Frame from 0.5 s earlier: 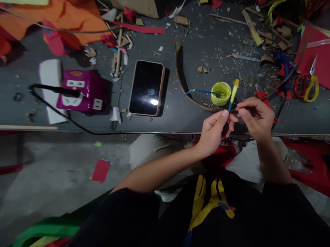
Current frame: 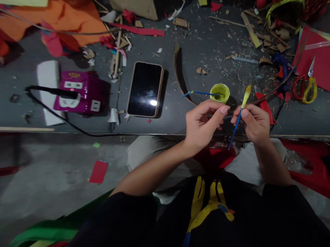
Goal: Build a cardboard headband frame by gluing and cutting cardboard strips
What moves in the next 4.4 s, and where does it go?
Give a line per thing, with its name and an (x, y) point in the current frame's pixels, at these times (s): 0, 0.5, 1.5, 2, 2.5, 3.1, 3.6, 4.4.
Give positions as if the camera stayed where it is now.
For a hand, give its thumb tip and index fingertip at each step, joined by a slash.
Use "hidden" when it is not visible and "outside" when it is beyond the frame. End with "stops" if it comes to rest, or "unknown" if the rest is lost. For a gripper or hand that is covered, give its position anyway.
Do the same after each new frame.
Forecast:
blue paintbrush with wide yellow head: (240, 116) (232, 120) (231, 120) (230, 120) (230, 119) stops
left hand: (229, 107)/(231, 112) (237, 113)/(236, 112) (236, 113)/(235, 113) (233, 112)/(234, 114) (232, 111)/(232, 113) (224, 108)/(225, 115) (220, 105)/(215, 120) (230, 110)/(230, 113)
right hand: (240, 111)/(229, 115) (232, 117)/(221, 122) (230, 116)/(219, 121) (227, 118)/(220, 124) (230, 116)/(219, 120) (224, 119)/(222, 117) (226, 116)/(220, 116) (227, 115)/(219, 124)

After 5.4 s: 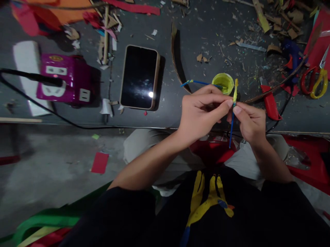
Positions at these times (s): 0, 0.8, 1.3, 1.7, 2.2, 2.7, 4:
left hand: (234, 102)/(237, 102) (234, 98)/(235, 105) (233, 99)/(232, 104) (234, 99)/(235, 105) (228, 100)/(230, 106) (229, 98)/(228, 108) (238, 96)/(236, 107)

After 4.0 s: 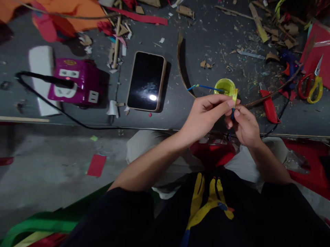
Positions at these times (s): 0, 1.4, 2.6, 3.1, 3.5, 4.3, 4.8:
left hand: (239, 100)/(238, 110) (243, 104)/(232, 121) (243, 108)/(239, 114) (238, 105)/(235, 113) (238, 107)/(239, 109) (241, 107)/(239, 118) (234, 105)/(234, 116)
right hand: (234, 110)/(227, 117) (232, 111)/(225, 117) (234, 110)/(227, 116) (232, 112)/(226, 118) (231, 112)/(226, 117) (230, 112)/(232, 121) (232, 111)/(224, 120)

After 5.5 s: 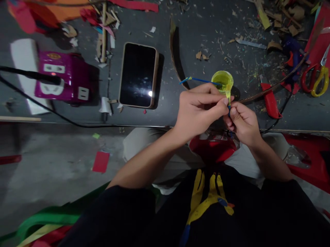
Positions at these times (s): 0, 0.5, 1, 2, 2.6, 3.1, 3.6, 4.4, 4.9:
left hand: (230, 99)/(230, 111) (231, 98)/(232, 112) (231, 100)/(231, 113) (232, 101)/(234, 109) (228, 98)/(228, 104) (227, 98)/(225, 105) (226, 92)/(219, 104) (228, 96)/(230, 102) (231, 95)/(231, 104)

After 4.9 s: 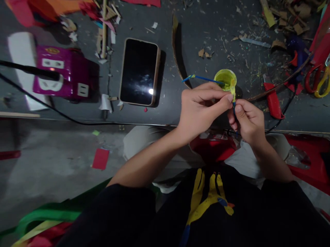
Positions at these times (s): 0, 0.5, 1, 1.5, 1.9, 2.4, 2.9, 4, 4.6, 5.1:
blue paintbrush with wide yellow head: (234, 105) (233, 106) (234, 105) (235, 105) (233, 106) (237, 105) (286, 87) hidden hidden hidden
thin blue paintbrush: (203, 78) (203, 78) (203, 78) (203, 78) (203, 78) (203, 78) hidden (252, 71) (296, 92) outside
small yellow plastic cup: (225, 80) (225, 80) (225, 80) (225, 80) (225, 80) (225, 80) (225, 80) (221, 82) (265, 108) outside
long curved cardboard strip: (250, 98) (250, 98) (250, 98) (250, 98) (250, 98) (250, 98) (250, 98) (250, 98) (250, 98) (244, 105)
left hand: (235, 95)/(234, 103) (231, 94)/(233, 103) (235, 96)/(234, 101) (235, 96)/(235, 101) (231, 95)/(231, 103) (231, 93)/(226, 103) (240, 127)/(232, 134) (233, 90)/(225, 74) (250, 111)/(248, 90) (238, 104)/(237, 99)
right hand: (235, 103)/(227, 112) (234, 104)/(227, 114) (235, 104)/(227, 113) (235, 104)/(227, 112) (233, 106)/(224, 110) (237, 105)/(227, 111) (288, 83)/(282, 84) (236, 115)/(230, 111) (245, 109)/(253, 93) outside

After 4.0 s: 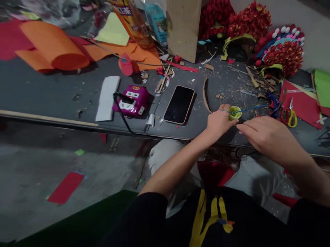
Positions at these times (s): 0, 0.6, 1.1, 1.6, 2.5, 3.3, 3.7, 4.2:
thin blue paintbrush: (249, 109) (269, 119) (316, 127) (318, 133) stops
small yellow plastic cup: (235, 113) (256, 126) (307, 127) (305, 130) stops
long curved cardboard strip: (207, 104) (207, 104) (242, 127) (240, 125) (232, 113) (237, 112) (238, 108) (237, 106)
left hand: (236, 118)/(230, 109) (247, 132)/(245, 119) (239, 127)/(238, 124) (236, 125)/(237, 126) (235, 110)/(234, 111) (230, 114)/(234, 113) (232, 109)/(236, 105) (232, 109)/(236, 104)
right hand: (243, 130)/(238, 129) (245, 130)/(249, 120) (299, 126)/(306, 130) (294, 140)/(309, 138) (258, 113)/(251, 112) (254, 112)/(248, 110) (254, 114)/(249, 110) (250, 117)/(249, 110)

